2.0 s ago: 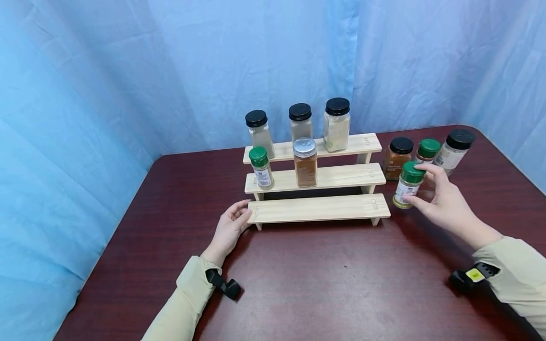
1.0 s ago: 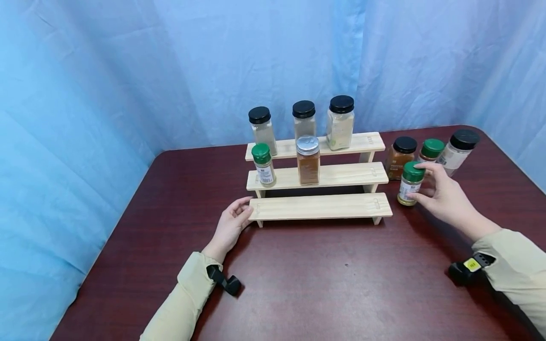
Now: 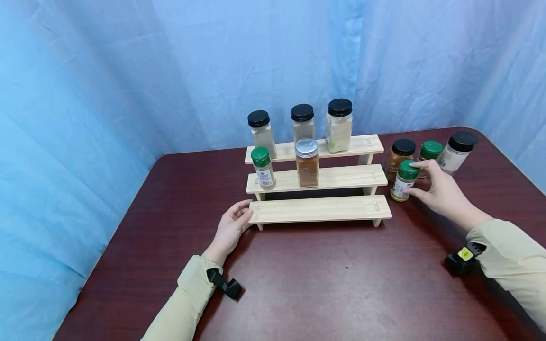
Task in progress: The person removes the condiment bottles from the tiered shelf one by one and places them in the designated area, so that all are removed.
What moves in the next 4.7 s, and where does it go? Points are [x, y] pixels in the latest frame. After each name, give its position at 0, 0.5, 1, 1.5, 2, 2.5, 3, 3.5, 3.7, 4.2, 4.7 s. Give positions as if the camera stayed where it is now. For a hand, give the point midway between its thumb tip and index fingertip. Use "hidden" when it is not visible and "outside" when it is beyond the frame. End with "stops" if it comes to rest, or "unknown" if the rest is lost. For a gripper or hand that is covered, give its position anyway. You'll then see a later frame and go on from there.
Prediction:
right hand: [413, 177] [412, 175] [411, 174] [411, 175] [417, 166] [405, 161] [375, 160] [340, 166] [329, 166] [313, 165] [309, 164]

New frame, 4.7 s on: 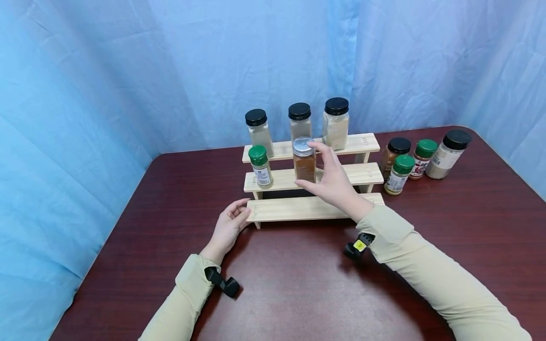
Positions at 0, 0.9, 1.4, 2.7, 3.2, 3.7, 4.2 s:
silver-lidded jar of brown spice: [305, 162] [304, 163] [306, 165] [354, 198] [384, 197] [414, 192] [436, 180]
right hand: [306, 163] [305, 159] [307, 161] [354, 194] [388, 195] [418, 190] [438, 175]

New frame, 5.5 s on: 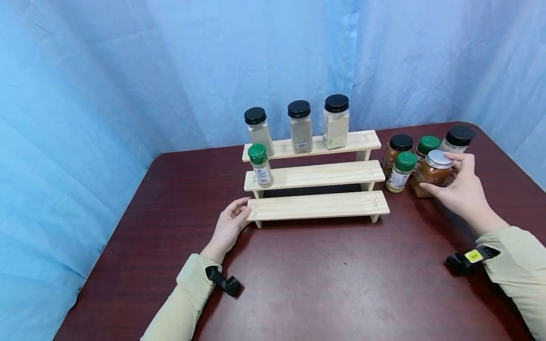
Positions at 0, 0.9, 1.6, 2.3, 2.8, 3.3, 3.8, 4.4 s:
right hand: [438, 168] [438, 165] [436, 164] [429, 159] [374, 167] [330, 172] [297, 168] [266, 164]

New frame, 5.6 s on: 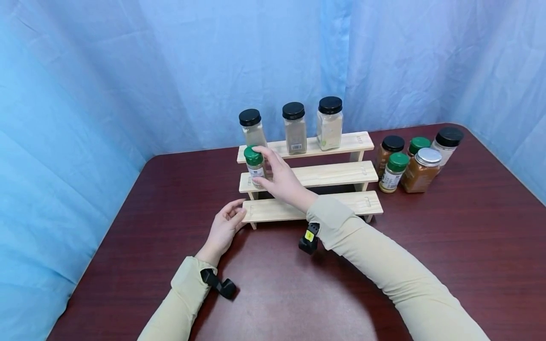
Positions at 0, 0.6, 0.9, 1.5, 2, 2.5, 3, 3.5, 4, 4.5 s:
small green-capped spice bottle: [256, 168] [267, 172] [278, 174] [296, 187] [315, 195] [348, 199] [385, 199] [419, 200] [442, 193] [455, 175]
right hand: [259, 163] [270, 167] [281, 169] [298, 182] [318, 190] [351, 193] [388, 192] [423, 192] [447, 183] [462, 167]

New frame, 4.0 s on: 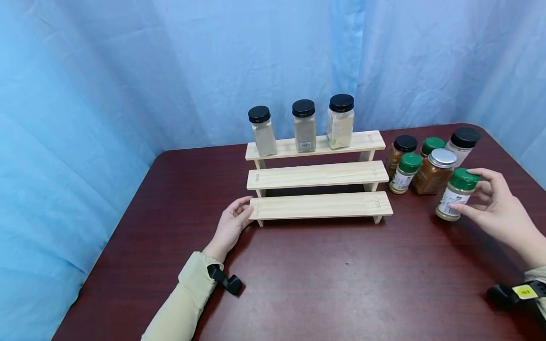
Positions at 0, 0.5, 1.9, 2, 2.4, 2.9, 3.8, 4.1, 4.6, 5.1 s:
small green-capped spice bottle: [456, 195] [471, 177] [466, 172] stops
right hand: [461, 185] [478, 169] [473, 168] [473, 168] [471, 166] [481, 159] [460, 144] [435, 144] [401, 138] [372, 133]

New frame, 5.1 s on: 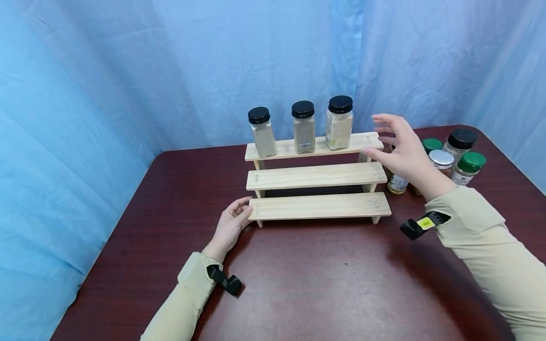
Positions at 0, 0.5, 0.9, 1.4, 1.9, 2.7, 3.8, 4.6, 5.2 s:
black-lidded square jar of cream powder: [339, 123] [339, 123] [339, 123] [339, 124] [339, 124] [339, 126] [347, 143] [373, 177] [397, 188]
right hand: [370, 134] [354, 125] [345, 122] [342, 123] [342, 121] [341, 123] [352, 141] [380, 175] [407, 188]

